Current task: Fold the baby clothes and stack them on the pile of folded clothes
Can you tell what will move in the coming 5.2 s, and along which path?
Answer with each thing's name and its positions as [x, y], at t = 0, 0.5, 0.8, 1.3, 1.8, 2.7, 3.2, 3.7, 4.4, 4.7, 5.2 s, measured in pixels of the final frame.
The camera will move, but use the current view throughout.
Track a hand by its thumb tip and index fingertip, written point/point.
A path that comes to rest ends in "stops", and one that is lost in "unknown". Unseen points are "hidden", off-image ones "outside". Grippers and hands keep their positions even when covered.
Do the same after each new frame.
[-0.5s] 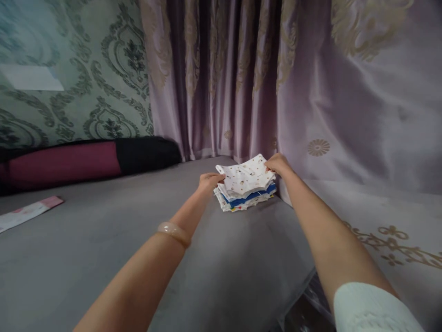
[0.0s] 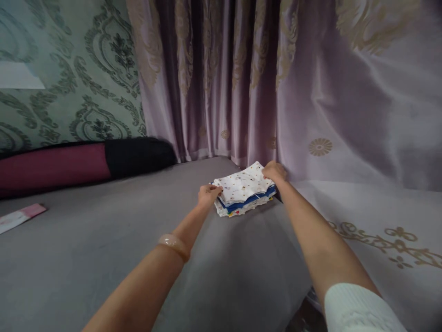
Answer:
folded white baby garment with small colorful prints: [243, 184] [238, 187] [236, 187] [241, 183] [224, 195] stops
long-sleeved baby shirt with pink hearts and cuffs: [17, 218] [17, 218] [17, 218] [17, 218] [17, 218] outside outside outside outside [8, 244] [29, 254]
left hand: [221, 186]/[220, 191] [232, 195]/[230, 188] [229, 195]/[227, 186] [156, 225]/[154, 214] [31, 280]/[42, 263] unknown
right hand: [265, 173]/[265, 173] [248, 175]/[248, 174] [248, 174]/[250, 172] [230, 181]/[235, 175] [209, 182]/[211, 169] [103, 261]/[114, 241] [102, 261]/[110, 243] [102, 261]/[111, 242] [111, 241]/[114, 227] [117, 229]/[110, 217] [108, 219]/[112, 224]

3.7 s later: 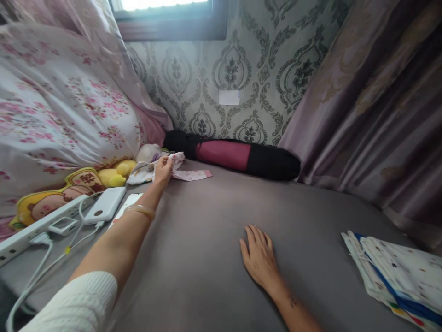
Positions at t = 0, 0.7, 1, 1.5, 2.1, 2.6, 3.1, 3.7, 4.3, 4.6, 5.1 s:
long-sleeved baby shirt with pink hearts and cuffs: [176, 175] [219, 190] [237, 209] [249, 225] [258, 243] [259, 240] [268, 254] [234, 227] [261, 193] [240, 182] [252, 185]
right hand: [242, 241]/[244, 228] [255, 233]/[254, 220] [268, 229]/[263, 215] [291, 228]/[287, 233] [265, 235]/[259, 228] [276, 228]/[272, 224] [286, 236]/[284, 236] [361, 213]/[329, 199] [322, 157]/[313, 158] [314, 154]/[310, 158] [311, 146]/[308, 154]

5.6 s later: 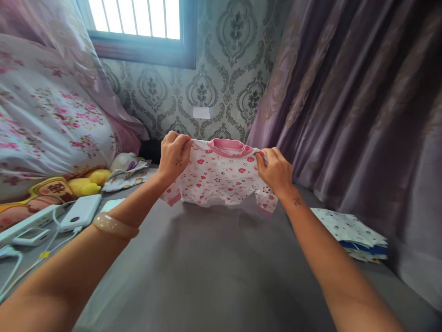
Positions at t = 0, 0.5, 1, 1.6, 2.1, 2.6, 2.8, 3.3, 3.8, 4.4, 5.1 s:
long-sleeved baby shirt with pink hearts and cuffs: [220, 175] [211, 205] [206, 241] [205, 240] [205, 231] [208, 229] [212, 229] [202, 226] [201, 227] [210, 230] [205, 229]
left hand: [190, 142]/[192, 143] [149, 141]/[149, 131] [188, 183]/[188, 186] [191, 192]/[193, 193] [193, 187]/[194, 188] [207, 189]/[208, 187] [226, 197]/[228, 197] [239, 205]/[241, 201] [245, 208]/[243, 201] [211, 202]/[211, 198] [158, 209]/[151, 212]
right hand: [258, 154]/[259, 156] [280, 158]/[281, 159] [239, 189]/[242, 192] [231, 196]/[234, 198] [230, 191]/[232, 194] [248, 193]/[247, 202] [256, 210]/[258, 219] [272, 219]/[274, 221] [281, 201]/[281, 200] [218, 196]/[223, 191] [212, 196]/[216, 188]

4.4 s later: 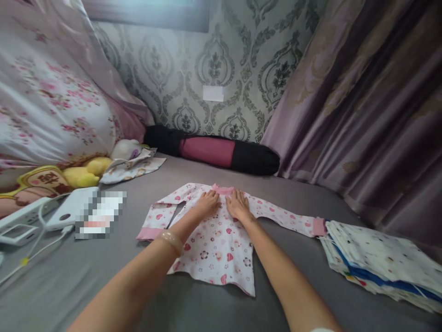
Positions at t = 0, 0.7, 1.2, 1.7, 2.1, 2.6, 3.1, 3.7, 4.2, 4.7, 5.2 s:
long-sleeved baby shirt with pink hearts and cuffs: [217, 234] [211, 234] [211, 229] [212, 230] [213, 227] [214, 229] [214, 227] [210, 228] [209, 229] [210, 229] [215, 230]
left hand: [220, 203]/[220, 198] [158, 208]/[151, 211] [152, 212]/[151, 216] [153, 177]/[153, 177] [150, 175]/[148, 167] [145, 170]/[143, 161] [157, 181]/[154, 172] [162, 234]/[155, 239] [164, 252]/[157, 251] [156, 254]/[151, 251] [204, 226]/[207, 218]
right hand: [228, 197]/[234, 190] [221, 196]/[226, 186] [195, 191]/[192, 185] [190, 192]/[193, 186] [187, 191]/[192, 184] [186, 191]/[192, 184] [185, 190]/[191, 184] [247, 232]/[245, 237] [245, 274]/[259, 293] [255, 281]/[266, 292] [240, 228]/[237, 220]

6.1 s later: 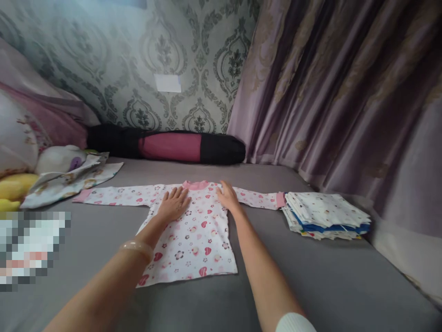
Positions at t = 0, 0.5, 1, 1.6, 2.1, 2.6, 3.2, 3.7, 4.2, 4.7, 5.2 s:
left hand: [189, 198]/[187, 189] [189, 199]/[186, 189] [190, 197]/[188, 190] [225, 199]/[225, 191] [231, 199]/[226, 186] [233, 204]/[226, 186] [190, 199]/[188, 192] [170, 203]/[172, 200] [160, 204]/[166, 193] [162, 207]/[167, 191] [171, 204]/[170, 193]
right hand: [219, 187]/[221, 180] [264, 198]/[272, 198] [261, 197]/[266, 197] [262, 181]/[270, 179] [270, 174]/[272, 171] [255, 172]/[254, 167] [241, 170]/[240, 166] [213, 176]/[214, 173] [184, 188]/[184, 182] [170, 193]/[174, 186] [186, 187]/[193, 180]

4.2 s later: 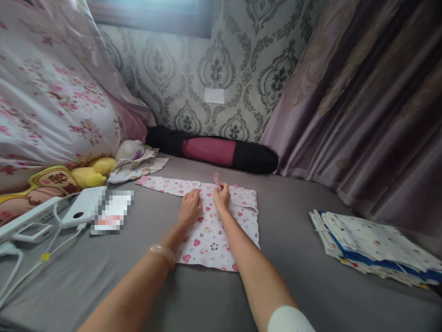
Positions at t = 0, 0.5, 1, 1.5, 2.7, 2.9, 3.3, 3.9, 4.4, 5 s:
right hand: [219, 189]/[219, 184] [206, 192]/[208, 187] [220, 189]/[225, 184] [230, 193]/[236, 188] [237, 192]/[245, 188] [238, 193]/[245, 188] [226, 188]/[234, 184] [215, 189]/[218, 180] [208, 191]/[210, 185] [200, 191]/[201, 185]

